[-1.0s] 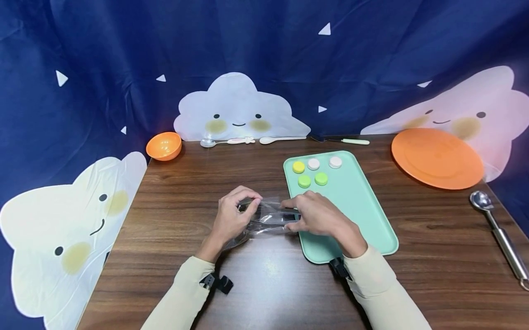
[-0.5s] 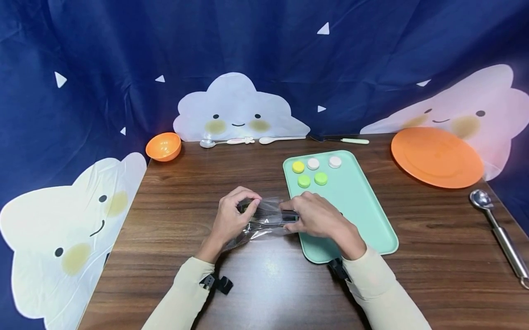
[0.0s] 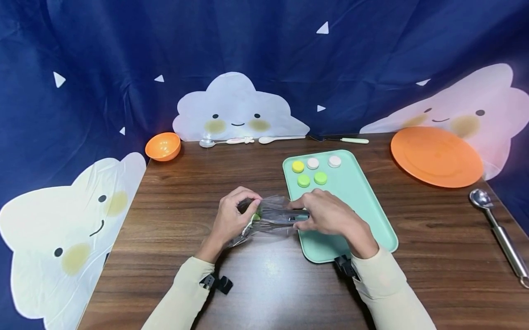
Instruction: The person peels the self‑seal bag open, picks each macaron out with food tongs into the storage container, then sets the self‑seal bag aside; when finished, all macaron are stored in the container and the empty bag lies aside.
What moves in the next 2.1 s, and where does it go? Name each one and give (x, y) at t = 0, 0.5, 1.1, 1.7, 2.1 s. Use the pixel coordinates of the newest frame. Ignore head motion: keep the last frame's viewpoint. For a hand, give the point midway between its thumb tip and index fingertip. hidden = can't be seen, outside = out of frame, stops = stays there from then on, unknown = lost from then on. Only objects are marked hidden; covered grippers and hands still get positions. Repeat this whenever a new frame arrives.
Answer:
green food tongs: (286, 217) (295, 217) (311, 211) (329, 203) (341, 196)
green macaron: (255, 218) (261, 220) (276, 213) (292, 201) (307, 193)
right hand: (297, 217) (307, 221) (324, 214) (343, 206) (358, 200)

